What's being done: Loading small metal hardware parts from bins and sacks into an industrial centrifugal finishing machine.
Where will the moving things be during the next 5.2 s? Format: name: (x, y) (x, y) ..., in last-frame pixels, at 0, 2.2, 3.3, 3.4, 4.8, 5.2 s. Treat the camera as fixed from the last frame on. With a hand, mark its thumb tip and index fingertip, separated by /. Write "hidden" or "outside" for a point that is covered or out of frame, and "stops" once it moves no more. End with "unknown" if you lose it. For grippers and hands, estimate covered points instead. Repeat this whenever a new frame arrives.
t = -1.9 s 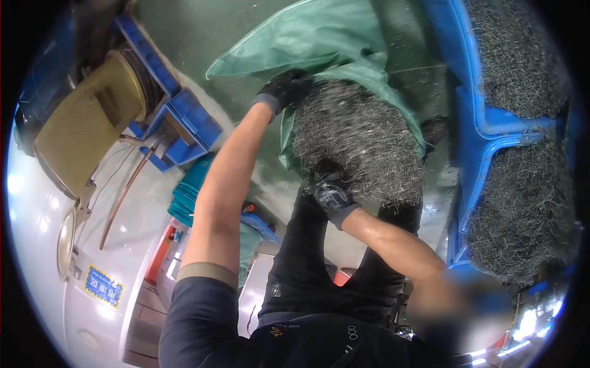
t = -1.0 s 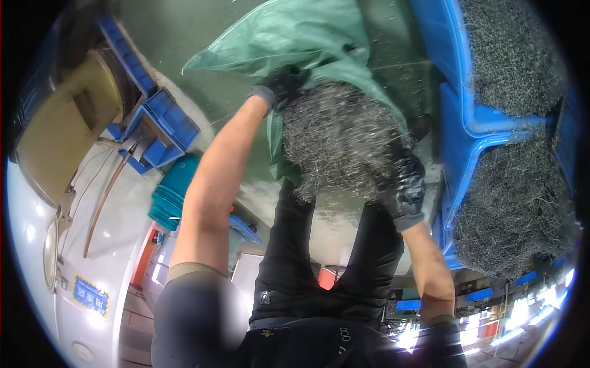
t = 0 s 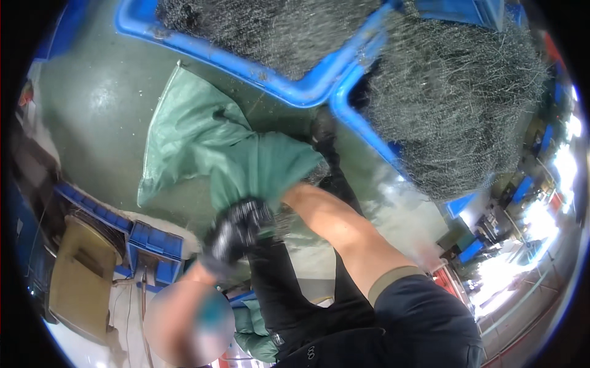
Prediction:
green woven sack: (221, 147) (244, 135) (237, 209) (216, 212) (225, 356) (246, 367)
tangled bundle of metal shavings: (309, 179) (250, 157) (256, 288) (240, 303) outside hidden
left hand: (251, 225)/(260, 209) (212, 136)/(191, 125) (159, 301)/(154, 286) (154, 308)/(146, 294) (182, 355)/(180, 352) (191, 348)/(180, 337)
right hand: (236, 157)/(227, 145) (331, 238)/(321, 224) (390, 288)/(391, 276) (381, 301)/(380, 288) unknown

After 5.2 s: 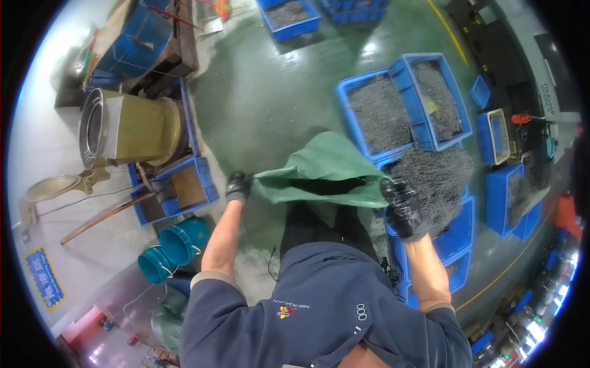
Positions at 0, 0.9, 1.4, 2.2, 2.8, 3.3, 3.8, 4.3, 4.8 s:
green woven sack: (324, 170) (351, 173) (315, 156) (281, 176) (355, 159) (364, 153) (311, 83) stops
left hand: (256, 177)/(245, 173) (301, 167)/(308, 165) (219, 159)/(227, 155) (208, 165)/(213, 158) (304, 167)/(305, 158) (282, 134)/(294, 131) (184, 84)/(189, 87) (203, 39)/(207, 43) (283, 11)/(285, 13)
right hand: (390, 194)/(385, 186) (410, 191)/(409, 192) (402, 190)/(401, 185) (369, 174)/(361, 168) (455, 177)/(458, 167) (413, 173)/(408, 175) (349, 63)/(346, 79) (335, 62)/(344, 69) (364, 29)/(364, 31)

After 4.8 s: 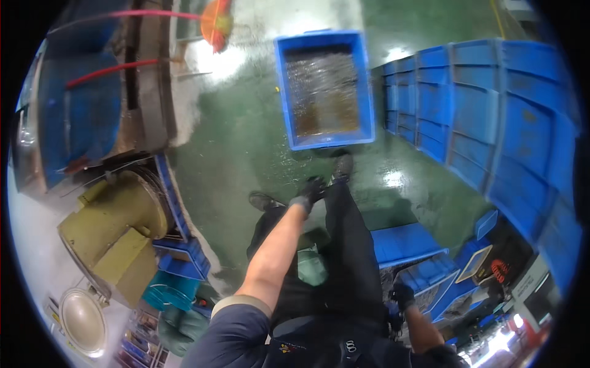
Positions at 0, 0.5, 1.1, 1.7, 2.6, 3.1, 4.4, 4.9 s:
blue plastic bin: (324, 90) (337, 106) (213, 255) (155, 327) (82, 305) (78, 279) (78, 285) (81, 286)
pile of small wet metal chips: (323, 78) (334, 94) (215, 243) (163, 312) (94, 296) (92, 275) stops
small red-handled brush: (78, 166) (78, 166) (78, 166) (78, 166) (78, 166) (109, 184) (69, 259) (65, 270)
left hand: (330, 184)/(332, 179) (319, 145)/(320, 141) (197, 310)/(197, 306) outside/(153, 366) (76, 328)/(75, 326) (67, 300)/(66, 300) (65, 307)/(63, 303) (68, 310)/(66, 306)
right hand: (396, 294)/(396, 290) (423, 275)/(422, 274) (306, 232)/(313, 213) (131, 332)/(129, 320) (105, 255)/(108, 257) (107, 167)/(115, 161) (64, 276)/(65, 276) (69, 291)/(67, 293)

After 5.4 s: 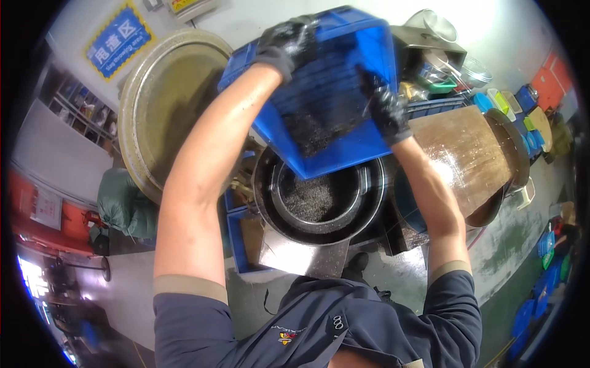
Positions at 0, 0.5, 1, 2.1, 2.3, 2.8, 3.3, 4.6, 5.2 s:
blue plastic bin: (313, 92) (304, 88) (329, 81) (329, 87) (302, 94) (303, 94) (321, 89) (304, 101) (319, 93)
pile of small wet metal chips: (312, 132) (311, 132) (319, 124) (313, 143) (295, 161) (296, 154) (305, 155) (298, 154) (290, 188)
small red-handled brush: (364, 78) (347, 63) (317, 120) hidden hidden hidden hidden hidden hidden
left hand: (314, 31)/(314, 25) (300, 35)/(300, 26) (319, 34)/(321, 21) (319, 42)/(318, 42) (310, 46)/(310, 43) (317, 58)/(320, 48) (321, 84)/(318, 80) (324, 60)/(317, 55) (311, 98)/(309, 92)
right hand: (376, 90)/(367, 71) (353, 66)/(350, 61) (314, 121)/(316, 117) (316, 130)/(320, 130) (330, 155)/(333, 154) (344, 98)/(348, 95) (310, 101)/(311, 97) (327, 130)/(324, 127) (306, 139)/(303, 140)

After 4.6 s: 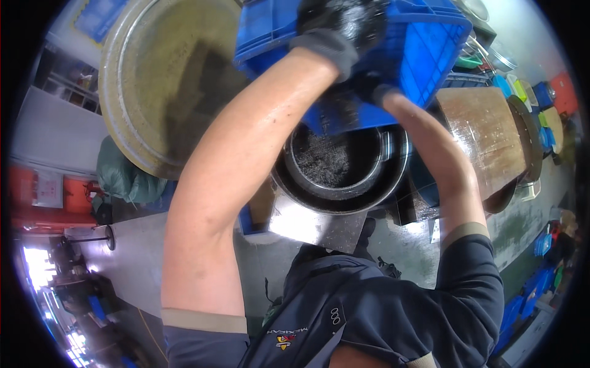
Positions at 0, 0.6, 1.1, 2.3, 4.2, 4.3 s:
blue plastic bin: (355, 51) (367, 44) (362, 50) (346, 49) (347, 49) (344, 45)
pile of small wet metal chips: (336, 115) (326, 157) stops
left hand: (391, 6)/outside (357, 49)/(353, 41) (340, 67)/(341, 59) (357, 61)/(352, 50) (378, 5)/(370, 3) (381, 5)/(376, 1)
right hand: (356, 88)/(352, 84) (332, 95)/(328, 97) (354, 109)/(349, 104) (331, 74)/(331, 67) (382, 62)/(375, 50) (379, 57)/(374, 50)

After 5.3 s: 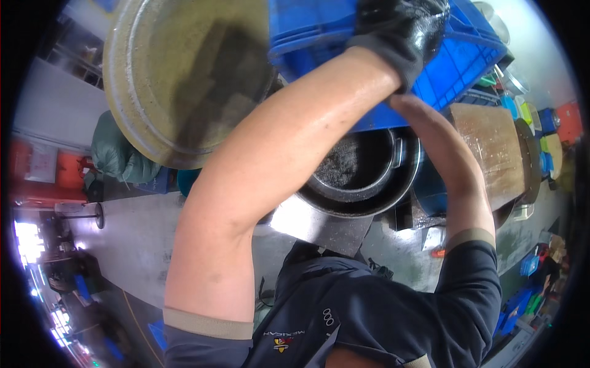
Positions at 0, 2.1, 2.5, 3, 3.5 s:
blue plastic bin: (385, 48) (415, 69) (426, 73) (433, 82) (441, 97)
small red-handled brush: hidden (441, 219) (460, 212) (451, 214) (438, 213)
left hand: (404, 60)/(395, 39) (419, 14)/outside (404, 12)/outside (418, 30)/outside (435, 65)/(452, 28)
right hand: (381, 70)/(387, 60) (451, 217)/(448, 212) (462, 208)/(455, 213) (451, 208)/(449, 210) (442, 232)/(442, 226)

